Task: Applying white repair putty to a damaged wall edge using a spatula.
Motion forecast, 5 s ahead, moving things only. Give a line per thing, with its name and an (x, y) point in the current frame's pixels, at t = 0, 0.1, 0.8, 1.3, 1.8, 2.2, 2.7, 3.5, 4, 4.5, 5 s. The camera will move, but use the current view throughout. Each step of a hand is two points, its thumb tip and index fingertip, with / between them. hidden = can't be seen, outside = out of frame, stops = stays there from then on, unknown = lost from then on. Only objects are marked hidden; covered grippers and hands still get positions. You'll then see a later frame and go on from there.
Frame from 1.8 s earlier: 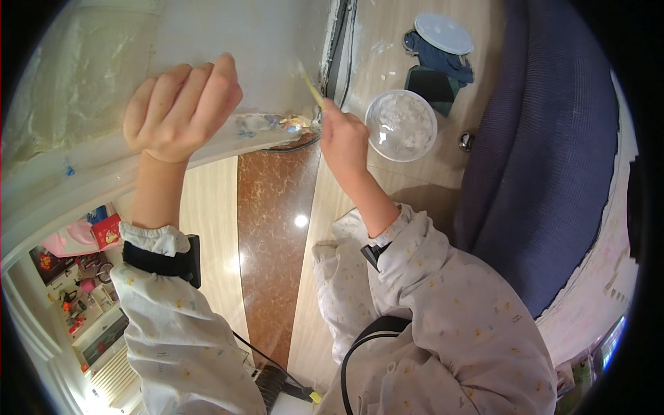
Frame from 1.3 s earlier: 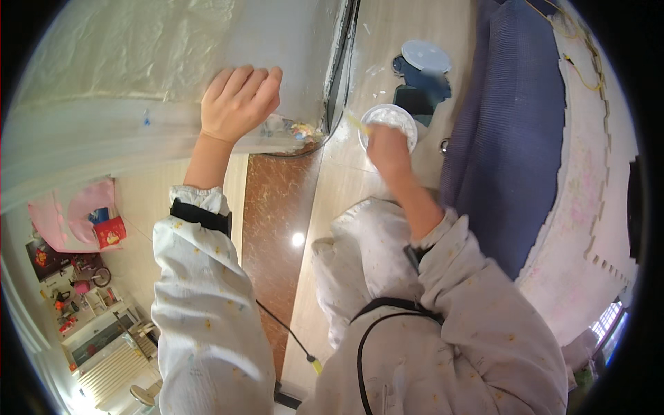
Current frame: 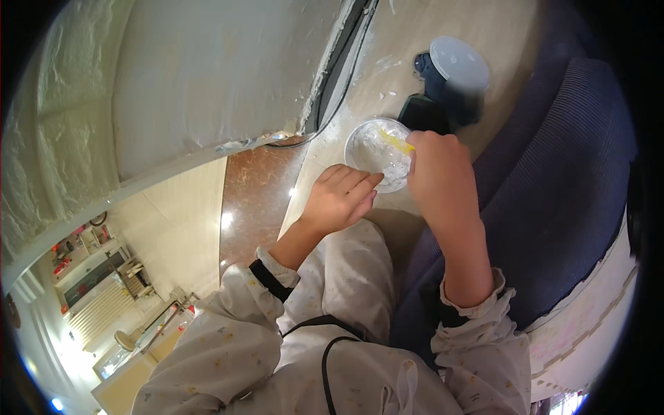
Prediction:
yellow plastic spatula: (397, 143) (396, 145) (388, 147) (397, 144) (399, 128) (402, 127) (390, 125) (400, 123) (398, 122) (398, 133) (384, 140)
left hand: (369, 192)/(379, 176) (368, 192)/(379, 176) (364, 183)/(370, 170) (345, 209)/(346, 194) (321, 226)/(320, 216) (334, 215)/(332, 201) (324, 212)/(321, 197) (324, 218)/(320, 204) (323, 218)/(321, 204) (323, 217)/(321, 203) (295, 209)/(299, 195)
right hand: (414, 155)/(410, 148) (416, 158)/(411, 152) (405, 161)/(403, 160) (418, 125)/(414, 120) (421, 121)/(413, 119) (419, 121)/(417, 118) (404, 121)/(394, 113) (410, 117)/(402, 112) (415, 124)/(417, 114) (412, 123)/(409, 122) (393, 121)/(396, 124)

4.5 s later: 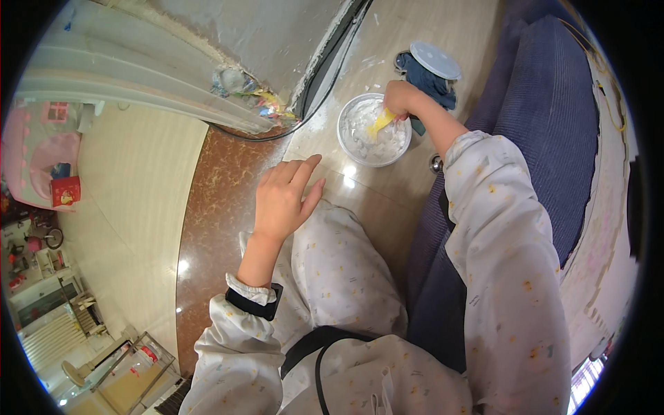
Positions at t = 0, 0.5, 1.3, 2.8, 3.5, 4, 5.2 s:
yellow plastic spatula: (382, 122) (377, 111) (358, 104) (305, 20) (292, 36) (313, 54) (272, 57)
left hand: (319, 180)/(319, 159) (290, 162)/(302, 132) (207, 37)/(235, 20) outside outside outside unknown
right hand: (396, 110)/(392, 112) (385, 91)/(387, 95) (368, 85)/(361, 84) (310, 33)/(311, 29) (298, 64)/(298, 48) (310, 83)/(314, 68) (291, 72)/(281, 60)

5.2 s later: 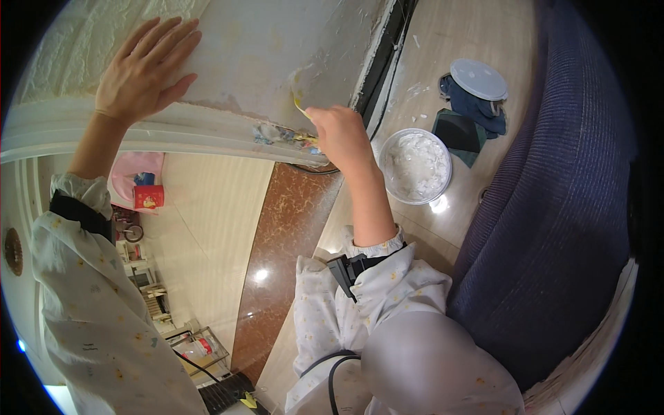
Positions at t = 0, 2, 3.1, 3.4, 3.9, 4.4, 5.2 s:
yellow plastic spatula: (302, 108) (326, 62) (350, 64) (333, 90) (336, 47) (378, 63) (343, 43)
right hand: (321, 120)/(311, 109) (336, 78)/(334, 77) (357, 81)/(350, 79) (341, 105)/(339, 105) (345, 63)/(340, 62) (384, 84)/(383, 79) (348, 66)/(345, 61)

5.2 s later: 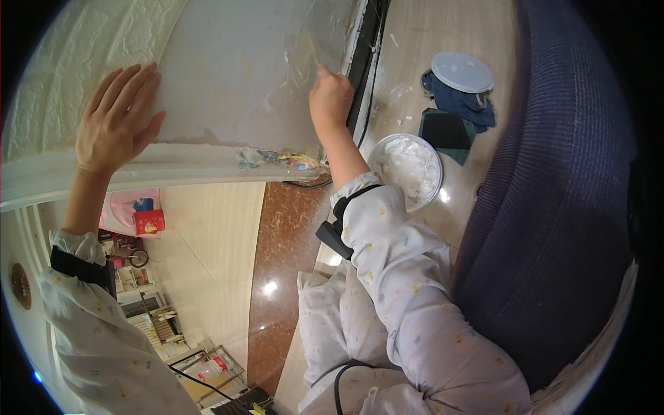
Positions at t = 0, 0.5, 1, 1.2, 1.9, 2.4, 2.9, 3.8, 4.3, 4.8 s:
yellow plastic spatula: (314, 55) (332, 53) (311, 112) (338, 108) (339, 98) (320, 141) (306, 114) (296, 139) (311, 94) (306, 88)
right hand: (323, 79)/(319, 73) (341, 72)/(335, 68) (323, 129)/(321, 131) (341, 128)/(337, 126) (346, 116)/(343, 117) (330, 156)/(329, 157) (315, 131)/(315, 136) (311, 152)/(311, 160) (332, 109)/(326, 110) (321, 95)/(322, 89)

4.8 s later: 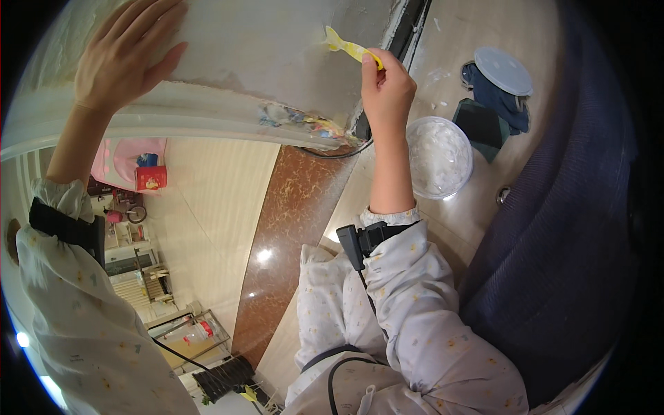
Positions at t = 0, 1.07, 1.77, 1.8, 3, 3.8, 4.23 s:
yellow plastic spatula: (352, 49) (338, 80) (352, 88) (347, 88) (329, 96) (330, 92) (337, 92)
right hand: (366, 59)/(368, 53) (355, 85)/(353, 80) (368, 112)/(371, 101) (364, 114)/(367, 101) (347, 104)/(351, 95) (345, 98)/(345, 94) (357, 102)/(359, 96)

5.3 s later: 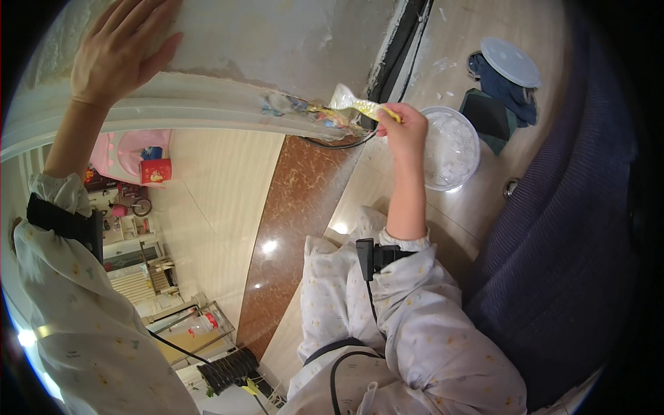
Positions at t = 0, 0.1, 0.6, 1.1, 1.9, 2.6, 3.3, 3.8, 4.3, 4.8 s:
yellow plastic spatula: (363, 106) (356, 89) (361, 106) (365, 101) (359, 76) (347, 73) (343, 66) (374, 95) (344, 99) (376, 62)
right hand: (378, 110)/(378, 108) (375, 99)/(377, 96) (378, 111)/(379, 108) (378, 101)/(379, 101) (381, 87)/(381, 82) (367, 85)/(368, 81) (364, 75)/(366, 72) (392, 96)/(392, 94) (357, 100)/(360, 99) (392, 71)/(393, 70)

